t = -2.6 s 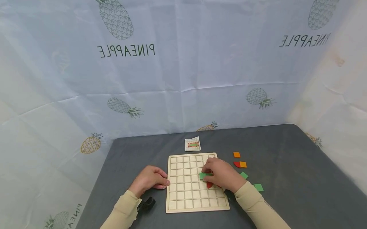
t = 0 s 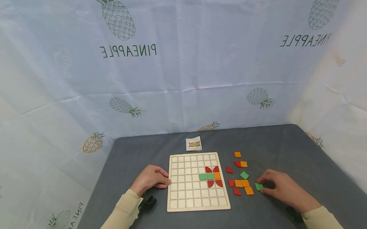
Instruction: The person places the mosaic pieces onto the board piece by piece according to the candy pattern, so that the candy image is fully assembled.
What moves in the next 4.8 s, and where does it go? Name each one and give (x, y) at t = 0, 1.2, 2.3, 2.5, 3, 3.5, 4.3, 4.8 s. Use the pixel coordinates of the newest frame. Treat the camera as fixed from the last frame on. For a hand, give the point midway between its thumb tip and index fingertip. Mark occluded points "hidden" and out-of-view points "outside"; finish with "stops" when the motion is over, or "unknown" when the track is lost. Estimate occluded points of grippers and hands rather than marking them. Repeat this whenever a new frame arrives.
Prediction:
green square tile: (259, 186) (212, 169) (196, 175) stops
right hand: (260, 191) (212, 173) (196, 179) (196, 180) (195, 180) (195, 181) (210, 174) (243, 177)

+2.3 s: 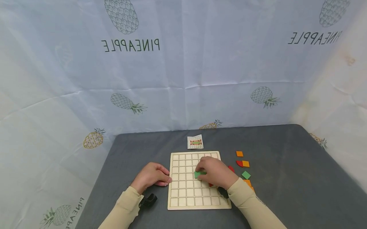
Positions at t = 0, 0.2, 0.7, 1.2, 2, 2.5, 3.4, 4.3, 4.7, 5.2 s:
green square tile: (246, 175) (246, 175) (246, 175) (246, 175) (246, 175) (246, 175) (248, 172) (247, 172) (228, 166) (197, 171)
right hand: (197, 178) (197, 179) (196, 179) (196, 180) (212, 173) (246, 177) (250, 176) (251, 177) (231, 171) (200, 174)

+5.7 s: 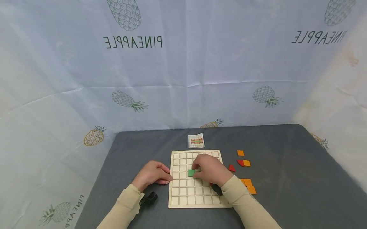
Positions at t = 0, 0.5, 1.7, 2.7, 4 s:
orange square tile: (252, 190) (252, 190) hidden (251, 190) (212, 167)
right hand: (193, 176) (192, 178) (200, 171) (253, 195) (214, 171)

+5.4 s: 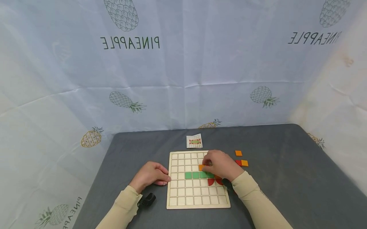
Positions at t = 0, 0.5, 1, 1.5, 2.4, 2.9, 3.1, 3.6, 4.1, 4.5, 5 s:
orange square tile: (246, 182) (246, 182) (246, 182) (246, 182) (221, 173) (207, 178) (204, 181) stops
right hand: (203, 170) (227, 174) (246, 185) (247, 188) (223, 178) (207, 183) (206, 185) (205, 186) (206, 186) (216, 174) (243, 162)

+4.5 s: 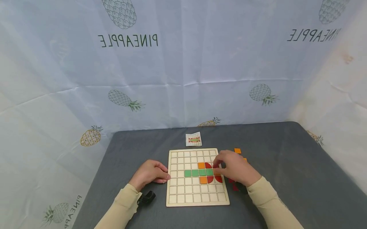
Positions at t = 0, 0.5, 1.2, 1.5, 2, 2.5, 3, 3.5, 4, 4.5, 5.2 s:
orange square tile: (245, 160) (244, 160) (244, 160) (245, 159) (236, 158) (211, 159) (196, 163) stops
right hand: (215, 172) (242, 160) (246, 163) (247, 163) (238, 162) (211, 162) (195, 167) (194, 168) (194, 169) (195, 167) (225, 156)

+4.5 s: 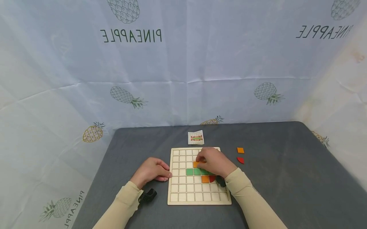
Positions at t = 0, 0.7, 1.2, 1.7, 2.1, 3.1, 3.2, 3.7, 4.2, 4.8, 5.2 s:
orange square tile: (240, 150) (240, 150) (240, 150) (241, 150) (241, 151) (215, 162) (210, 165) (199, 176) (198, 178) stops
right hand: (197, 167) (229, 155) (241, 152) (243, 152) (243, 154) (216, 165) (211, 168) (200, 180) stops

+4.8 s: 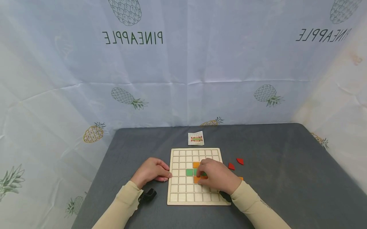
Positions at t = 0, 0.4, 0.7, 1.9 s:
right hand: (198, 183) (198, 183) (200, 181) (237, 179)

